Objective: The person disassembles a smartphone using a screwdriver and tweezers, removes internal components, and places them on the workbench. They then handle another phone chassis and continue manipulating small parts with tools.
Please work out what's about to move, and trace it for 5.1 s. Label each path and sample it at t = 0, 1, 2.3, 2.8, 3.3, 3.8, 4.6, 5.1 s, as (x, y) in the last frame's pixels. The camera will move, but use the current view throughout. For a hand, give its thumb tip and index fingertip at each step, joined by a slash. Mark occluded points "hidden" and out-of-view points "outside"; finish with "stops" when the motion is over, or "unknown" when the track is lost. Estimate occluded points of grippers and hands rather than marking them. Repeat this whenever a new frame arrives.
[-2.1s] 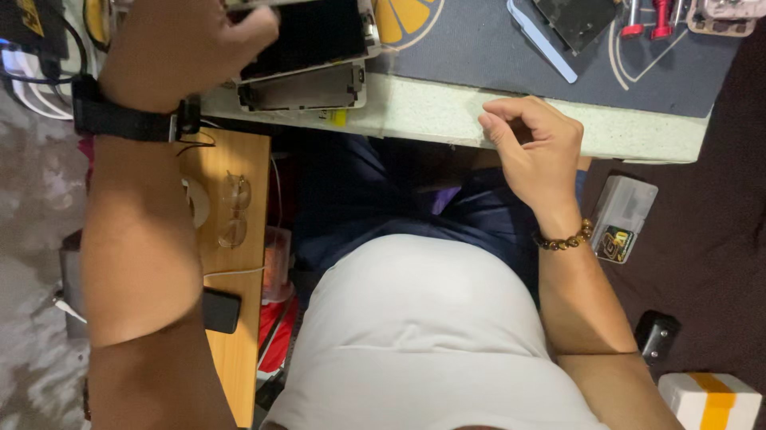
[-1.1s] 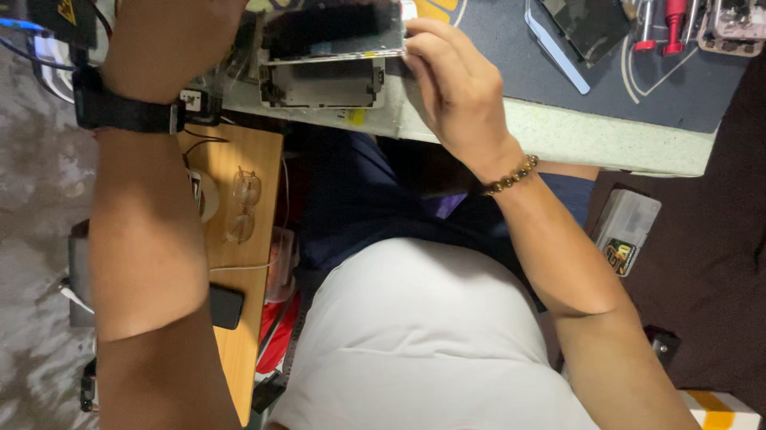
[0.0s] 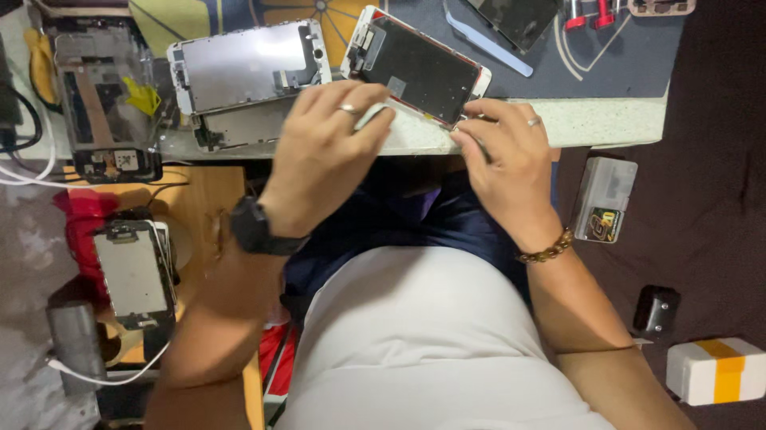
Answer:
white-framed phone screen with black back: (415, 68) (409, 82) stops
left hand: (382, 129)/(386, 110) (437, 131)/(427, 99) (439, 89)/(415, 96) (440, 89)/(417, 96) (439, 92)/(416, 98) (446, 101)/(410, 50) (420, 122)/(416, 64) (424, 123)/(419, 66)
right hand: (462, 133)/(467, 124) (450, 148)/(454, 122) outside unknown

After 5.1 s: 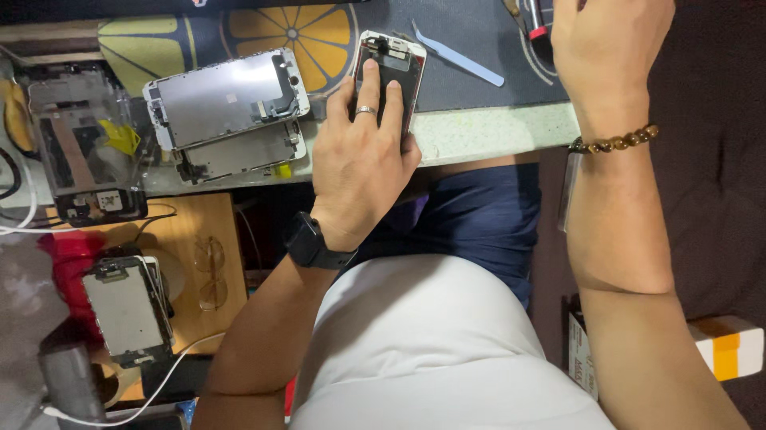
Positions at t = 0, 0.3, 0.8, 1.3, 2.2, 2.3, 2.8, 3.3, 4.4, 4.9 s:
white-framed phone screen with black back: (384, 102) (380, 98) (385, 97) (385, 123) (388, 117) (388, 112) (399, 102) (391, 103) (386, 122) (387, 121)
silver screwdriver with red cap: (535, 14) (538, 20) (544, 32) (550, 45) (505, 75) (513, 78) (537, 81) (518, 74) (455, 53) (442, 39)
left hand: (403, 136)/(393, 81) (401, 135)/(390, 80) (401, 133)/(390, 77) (426, 155)/(390, 102) (353, 145)/(363, 102) (364, 142)/(365, 104) (404, 142)/(398, 86) (412, 136)/(385, 83) (423, 133)/(414, 83) (422, 133)/(413, 83)
right hand: outside (531, 20)/(531, 11) outside/(553, 2) (568, 44)/(577, 32) (488, 88)/(517, 46) (492, 88)/(528, 53) (515, 88)/(557, 53) (501, 80)/(538, 40) (444, 63)/(465, 26) (422, 59)/(445, 38)

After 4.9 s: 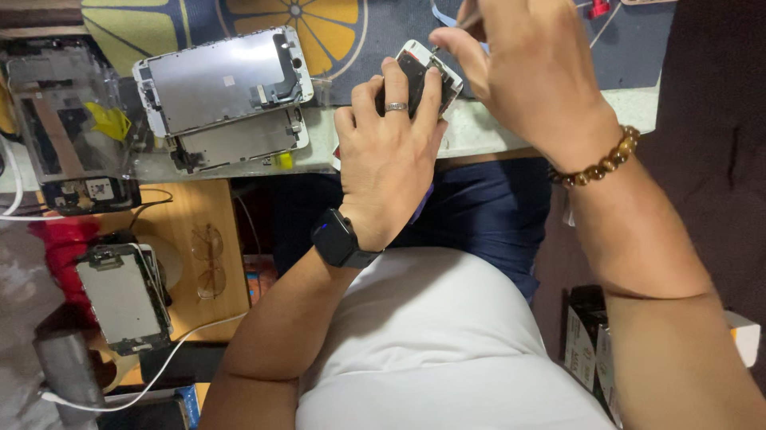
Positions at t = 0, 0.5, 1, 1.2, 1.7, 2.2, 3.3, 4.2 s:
silver screwdriver with red cap: (467, 21) (463, 22) (459, 23) (459, 21) (458, 22) (472, 26) (529, 57) (511, 70)
left hand: (437, 124)/(430, 70) (433, 124)/(429, 70) (435, 126)/(428, 68) (434, 127)/(427, 69) (434, 126)/(428, 68) (437, 125)/(429, 66) (427, 76)/(421, 59) (412, 48)/(404, 48)

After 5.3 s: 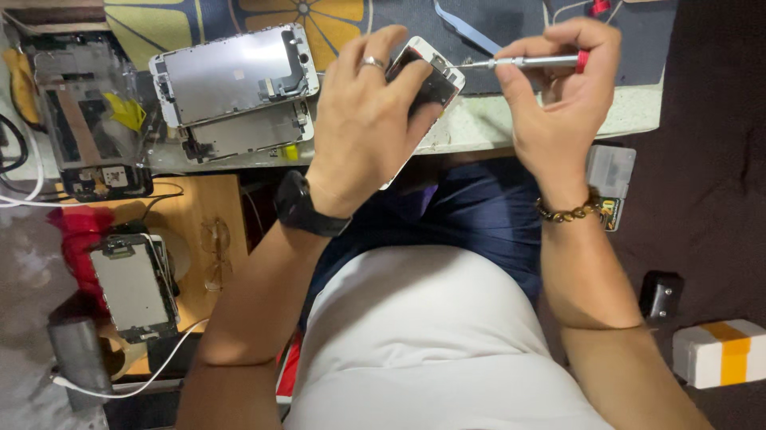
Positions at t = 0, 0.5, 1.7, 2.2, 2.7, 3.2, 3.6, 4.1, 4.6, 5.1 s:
silver screwdriver with red cap: (529, 62) (496, 55) (503, 56) (532, 70) (494, 55) (483, 58) (480, 63) (482, 60) (482, 66) (483, 72)
left hand: (427, 106)/(423, 67) (436, 126)/(428, 74) (438, 108)/(419, 67) (431, 61)/(430, 55) (428, 63)/(429, 55) (425, 66)/(427, 56) (424, 65)/(418, 60) (424, 65)/(417, 54) (424, 68)/(429, 53) (425, 72)/(427, 56)
right hand: (499, 70)/(548, 40) (483, 60)/(509, 27) (488, 65)/(515, 29) (510, 65)/(555, 43) (488, 68)/(483, 38) (451, 72)/(457, 71) (448, 74)/(457, 75) (459, 63)/(463, 63) unknown

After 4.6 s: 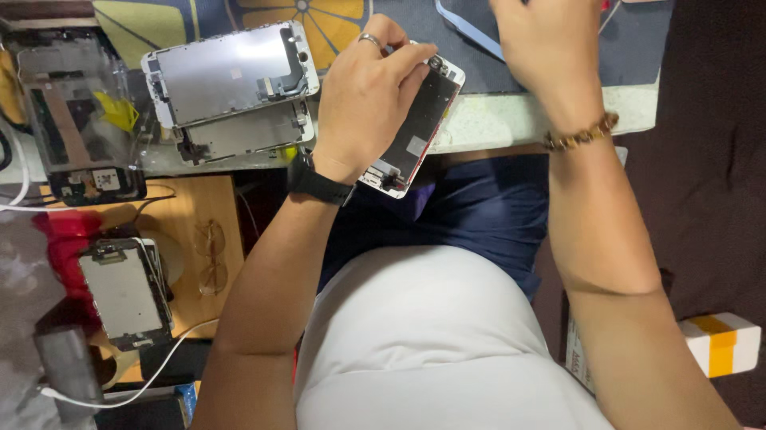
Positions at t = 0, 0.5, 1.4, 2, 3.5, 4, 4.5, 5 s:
white-framed phone screen with black back: (409, 119) (412, 120) (412, 121) (411, 122) (411, 121) (412, 123) (420, 123) (445, 120)
light blue curved tweezers: (475, 35) (475, 35) (475, 35) (475, 35) (475, 35) (475, 35) (475, 35) (496, 44)
left hand: (427, 65)/(432, 50) (427, 70)/(431, 53) (427, 75)/(429, 54) (434, 77)/(435, 69) (433, 77)/(433, 71) (427, 86)/(427, 73) (439, 135)/(424, 84) (446, 145)/(420, 93)

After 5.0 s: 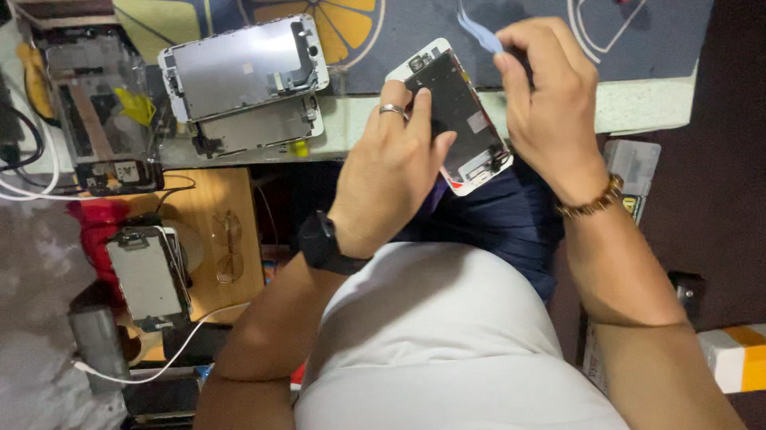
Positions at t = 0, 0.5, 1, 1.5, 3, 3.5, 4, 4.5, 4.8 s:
white-framed phone screen with black back: (450, 116) (471, 90) (472, 88) (469, 91) stops
light blue curved tweezers: (487, 39) (465, 81) (460, 76) (458, 78) (459, 75) (462, 67) stops
left hand: (451, 141)/(425, 89) (430, 115)/(418, 73) (431, 134)/(413, 58) (431, 131)/(413, 57) (432, 128)/(415, 56) (432, 129)/(415, 57) stops
right hand: (503, 58)/(505, 47) (474, 90)/(482, 86) (469, 91)/(477, 78) (465, 90)/(472, 78) (467, 88)/(475, 75) (481, 78)/(480, 68) stops

